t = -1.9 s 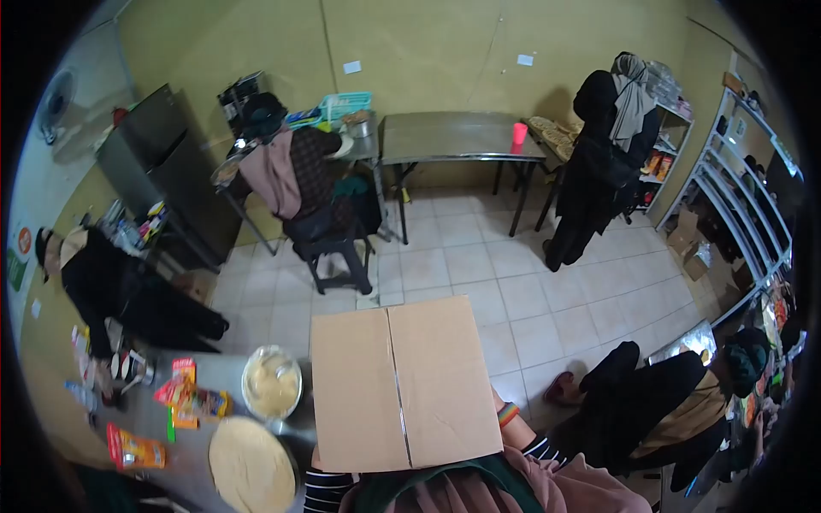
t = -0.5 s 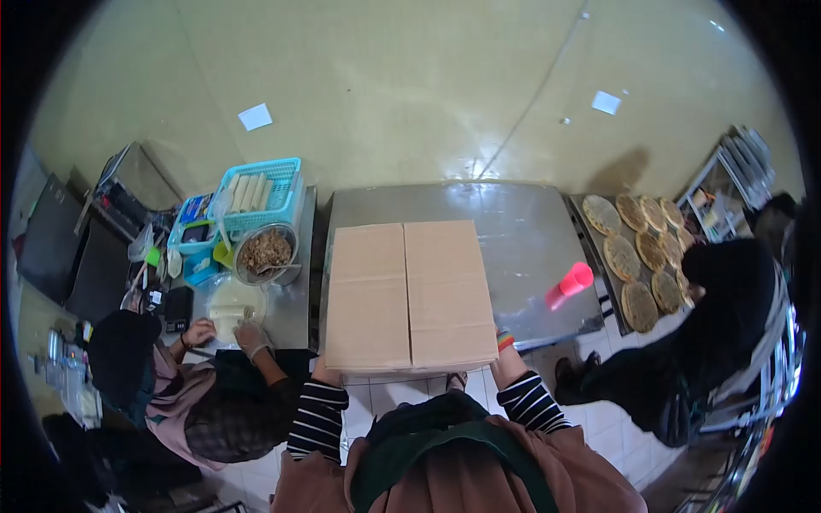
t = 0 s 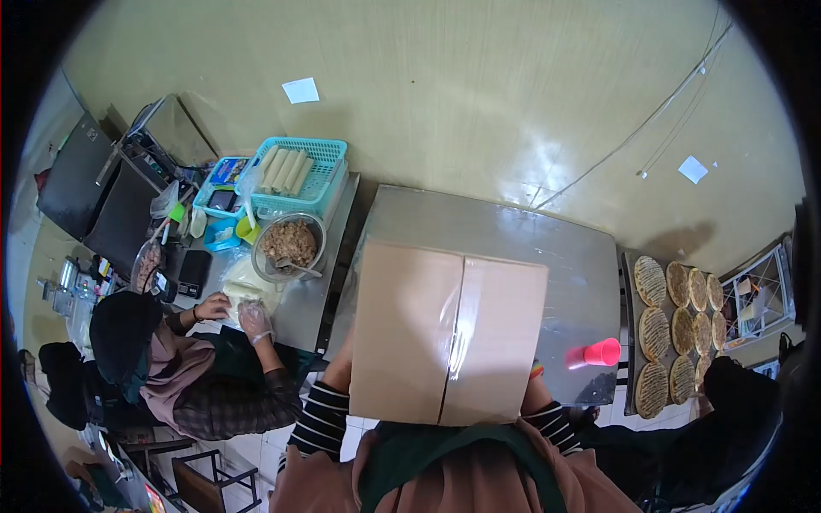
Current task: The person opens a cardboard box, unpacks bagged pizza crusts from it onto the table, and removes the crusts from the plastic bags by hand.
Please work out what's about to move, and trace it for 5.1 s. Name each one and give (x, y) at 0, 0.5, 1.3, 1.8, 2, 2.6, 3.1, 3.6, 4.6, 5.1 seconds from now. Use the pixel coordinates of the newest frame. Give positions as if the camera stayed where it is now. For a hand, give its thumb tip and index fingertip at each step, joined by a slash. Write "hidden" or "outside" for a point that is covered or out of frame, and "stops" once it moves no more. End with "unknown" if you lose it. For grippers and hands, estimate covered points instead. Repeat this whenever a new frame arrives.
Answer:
brown cardboard box: (449, 333) (446, 339) (432, 351) (438, 353) (441, 350) (446, 352) (451, 361) (441, 366) (442, 359) (446, 358)
right hand: (510, 291)/(480, 288) (544, 270)/(520, 256) (457, 372)/(435, 359) (452, 376)/(440, 365) (452, 374)/(436, 363) (434, 363)/(436, 354) (466, 387)/(454, 356) (473, 437)/(463, 429) (497, 433)/(515, 424) (533, 396)/(553, 372)

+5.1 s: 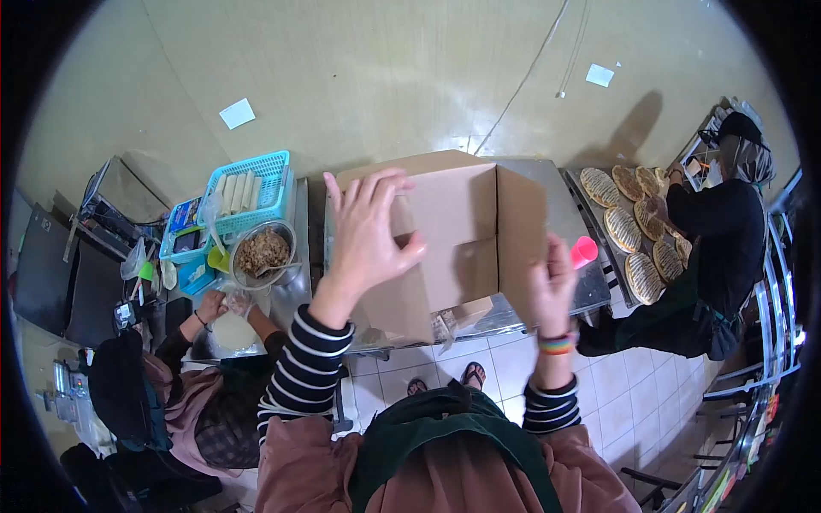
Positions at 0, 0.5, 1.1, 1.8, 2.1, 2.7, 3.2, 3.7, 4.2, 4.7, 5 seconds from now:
brown cardboard box: (436, 244) (443, 257) (464, 275) (450, 259) (458, 265) (451, 193) (430, 155) (476, 147) (475, 198) (433, 199) (379, 212)
clear bag of pizza crusts: hidden hidden (434, 238) (434, 238) (430, 261) (484, 186) (525, 163) hidden hidden hidden (500, 208)
clear bag of pizza crusts: hidden hidden hidden hidden hidden hidden (439, 153) (439, 153) (428, 243) (504, 93) (536, 136)
left hand: (415, 232)/(400, 190) (316, 238)/(320, 227) (345, 279)/(328, 249) (396, 200)/(366, 191) (409, 224)/(380, 212) (374, 126)/(346, 137) (341, 103)/(325, 130) (410, 110)/(393, 112) (420, 166)/(406, 149) (309, 156)/(299, 158) (259, 177)/(222, 186)
right hand: (526, 260)/(533, 232) (481, 281)/(475, 269) (444, 254)/(476, 205) (467, 266)/(459, 219) (445, 237)/(428, 186) (528, 193)/(509, 148) (544, 177)/(531, 174) (507, 113)/(492, 105) (429, 231)/(384, 207) (554, 111)/(540, 88) (558, 156)/(546, 155)

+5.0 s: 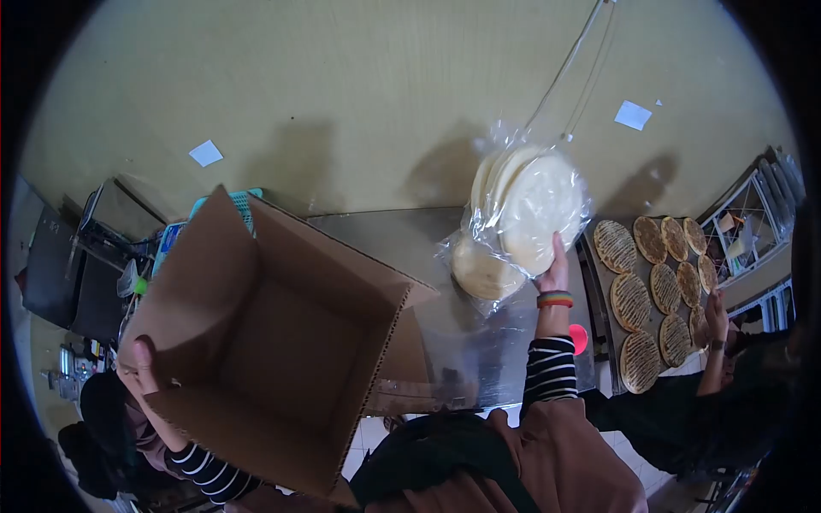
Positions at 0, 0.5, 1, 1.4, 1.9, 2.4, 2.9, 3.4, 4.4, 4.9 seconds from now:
brown cardboard box: (276, 344) (329, 343) outside outside outside outside (711, 477) (752, 385) (747, 330) (741, 340)
clear bag of pizza crusts: (529, 205) (519, 224) (510, 239) (504, 249) stops
left hand: (144, 344)/(133, 328) (141, 311)/(145, 296) (358, 426)/(380, 363) outside outside (687, 491)/(679, 488) (696, 443)/(689, 442) (735, 388)/(732, 389) (733, 380)/(728, 383) (743, 352)/(740, 349)
right hand: (554, 234)/(542, 227) (522, 265)/(551, 234) outside outside outside outside (706, 489)/(704, 489) (748, 398)/(748, 398) (746, 339)/(746, 339) (739, 363)/(740, 359)

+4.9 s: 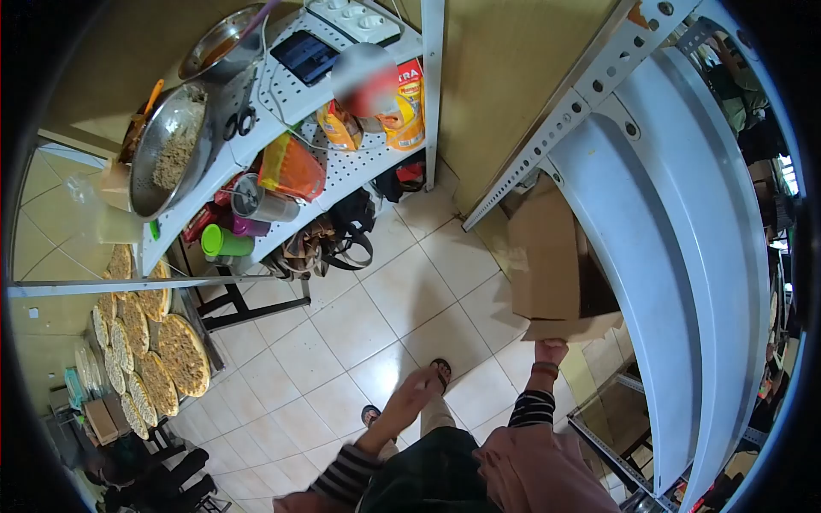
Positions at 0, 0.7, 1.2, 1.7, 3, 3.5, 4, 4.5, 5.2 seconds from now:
brown cardboard box: (558, 267) (565, 246) (551, 239) (551, 239) hidden hidden hidden hidden hidden
left hand: (429, 393)/(429, 374) (436, 391)/(437, 382) (431, 402)/(430, 392) (389, 507)/(385, 501) (230, 509)/(248, 505) (186, 501)/(191, 498) (113, 492)/(114, 490) (95, 438)/(97, 434) (89, 433)/(89, 427)
right hand: (550, 341)/(559, 326) (554, 253)/(557, 244) (525, 242)/(522, 237) (452, 463)/(469, 439) (188, 472)/(191, 467) (142, 478)/(143, 476) unknown

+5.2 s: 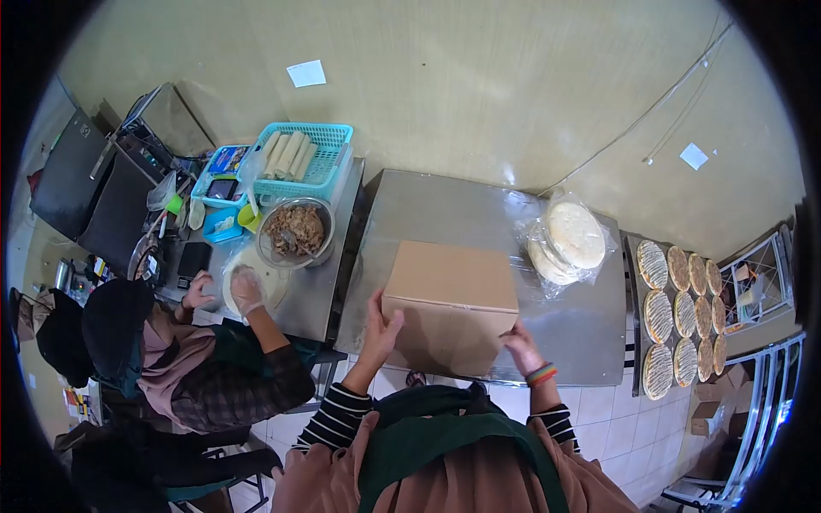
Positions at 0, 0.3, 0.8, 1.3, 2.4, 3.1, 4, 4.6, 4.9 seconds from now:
brown cardboard box: (449, 305) (450, 305) (449, 307) (450, 309) (447, 306) (453, 277) (458, 282) (449, 279) (448, 281)
left hand: (402, 308)/(388, 290) (416, 316)/(405, 291) (416, 327)/(404, 302) unknown
right hand: (501, 336)/(502, 310) (497, 293)/(487, 277) (464, 295)/(451, 289) (461, 298)/(452, 293) (472, 298)/(475, 296) (502, 419)/(504, 417) (554, 414)/(558, 413) (487, 315)/(511, 288) (541, 305)/(526, 304)

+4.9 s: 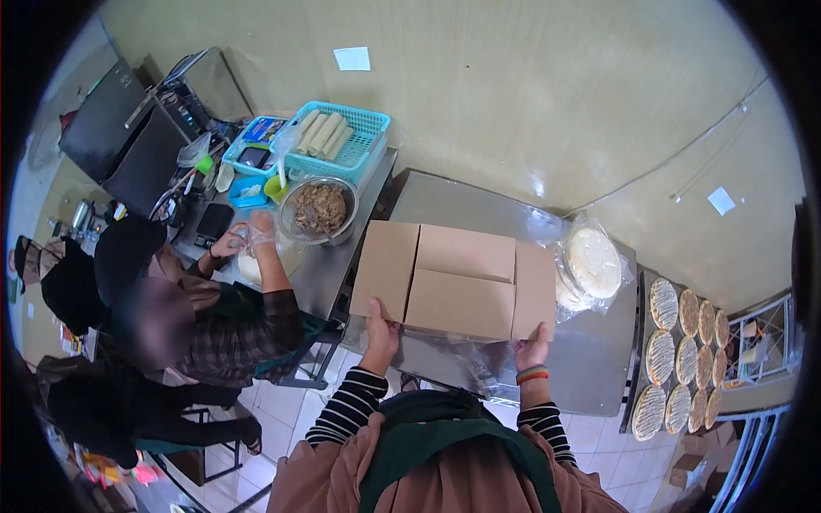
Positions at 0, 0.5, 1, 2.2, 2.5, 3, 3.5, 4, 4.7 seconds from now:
brown cardboard box: (459, 282) (459, 280) (466, 298) (460, 292) (454, 302) (452, 313) (467, 309) (479, 300) (475, 292)
clear bag of pizza crusts: hidden hidden (464, 307) (457, 294) (462, 296) (471, 299) (482, 318) (642, 325) (610, 356)
left hand: (371, 298)/(381, 295) (410, 317)/(362, 315) (446, 344)/(451, 338) (410, 371)/(411, 366) (411, 367)/(410, 360) (424, 367)/(410, 363) (430, 358)/(411, 350) (443, 323)/(386, 320) (442, 320)/(393, 304)
right hand: (546, 322)/(532, 318) (508, 298)/(507, 275) (500, 301)/(497, 278) (445, 269)/(434, 244) (458, 277)/(453, 254) (460, 279)/(458, 253) (506, 303)/(489, 264) (633, 319)/(624, 302) (515, 278)/(518, 266)

